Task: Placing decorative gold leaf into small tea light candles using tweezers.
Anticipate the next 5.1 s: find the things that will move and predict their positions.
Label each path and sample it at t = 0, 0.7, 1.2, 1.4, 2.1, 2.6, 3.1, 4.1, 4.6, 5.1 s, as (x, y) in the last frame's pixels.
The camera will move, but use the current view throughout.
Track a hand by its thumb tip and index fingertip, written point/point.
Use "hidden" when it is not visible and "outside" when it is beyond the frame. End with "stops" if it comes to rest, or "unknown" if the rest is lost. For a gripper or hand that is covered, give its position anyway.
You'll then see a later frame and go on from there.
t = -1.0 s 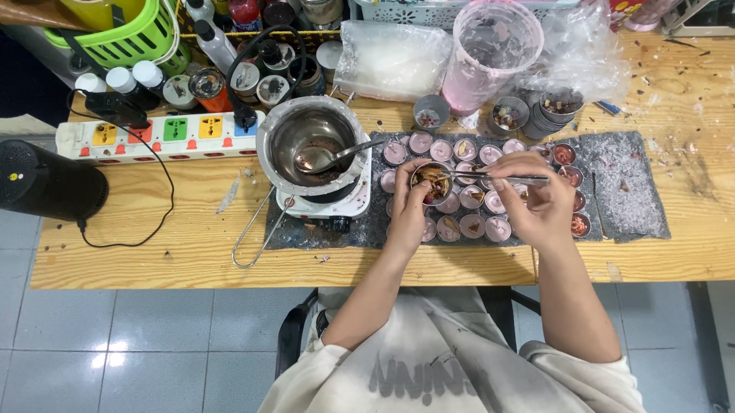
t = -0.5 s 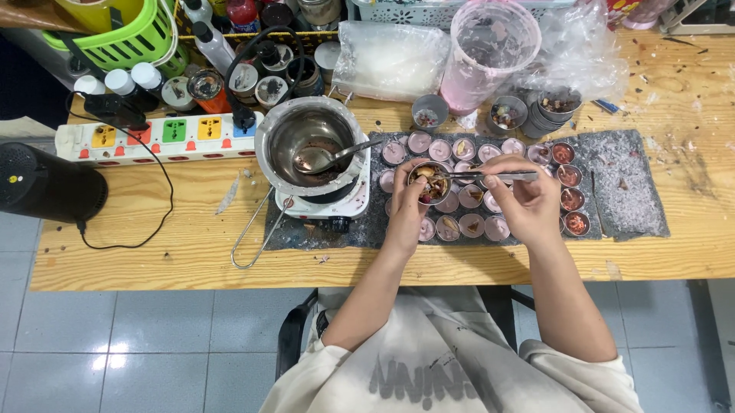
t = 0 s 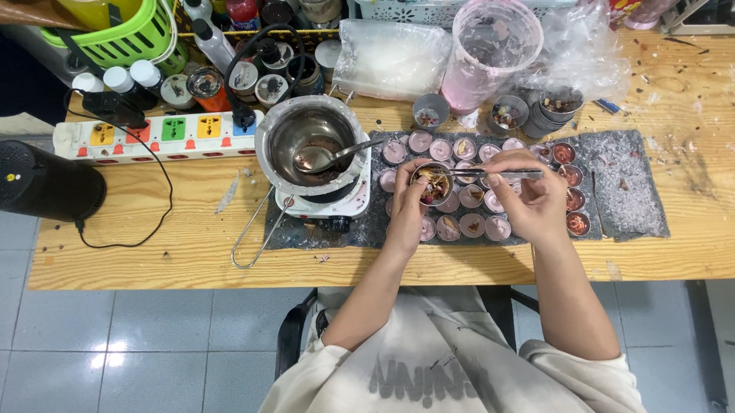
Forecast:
small metal tin of golden flakes: (432, 185) (418, 179) (417, 180) (420, 181) (421, 181) (420, 181) (420, 181) (446, 189) (453, 199) (447, 199)
metal tweezers: (489, 173) (516, 159) (498, 139) (492, 143) (492, 147) (488, 155) (488, 156) (541, 216) (540, 229) (524, 200)
left hand: (422, 180)/(428, 164) (401, 174)/(409, 160) (401, 176)/(409, 161) (404, 175)/(411, 162) (405, 175)/(413, 162) (403, 176)/(411, 162) (403, 176)/(410, 161) (452, 217)/(439, 165) (450, 229)/(449, 179) (451, 226)/(440, 176)
right hand: (490, 178)/(492, 170) (525, 162)/(526, 155) (498, 145)/(499, 138) (489, 148)/(488, 140) (490, 152)/(489, 141) (482, 160)/(478, 152) (481, 161)/(478, 154) (525, 218)/(524, 209) (518, 231)/(519, 221) (519, 208)/(524, 200)

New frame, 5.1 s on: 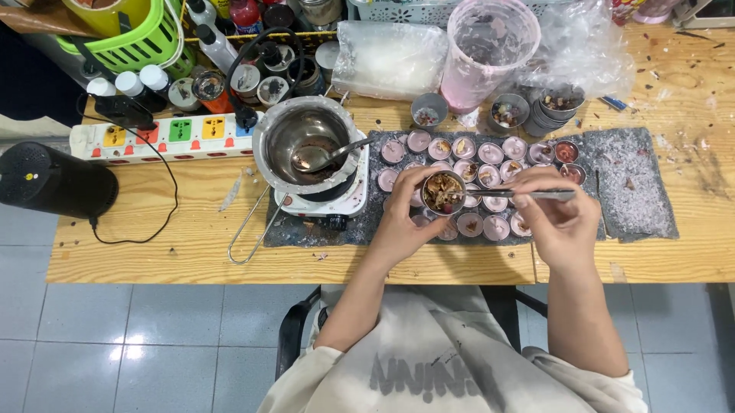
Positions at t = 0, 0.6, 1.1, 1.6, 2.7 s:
small metal tin of golden flakes: (443, 193) (395, 225) (402, 216) stops
metal tweezers: (519, 193) (489, 185) (493, 185) (489, 188) (488, 189)
left hand: (448, 220)/(435, 169) (405, 245)/(385, 202) (410, 239)/(390, 195) stops
right hand: (514, 200)/(519, 192) (492, 188)/(493, 178) (496, 191)/(497, 179) (492, 194)/(491, 183) (485, 198)/(484, 188)

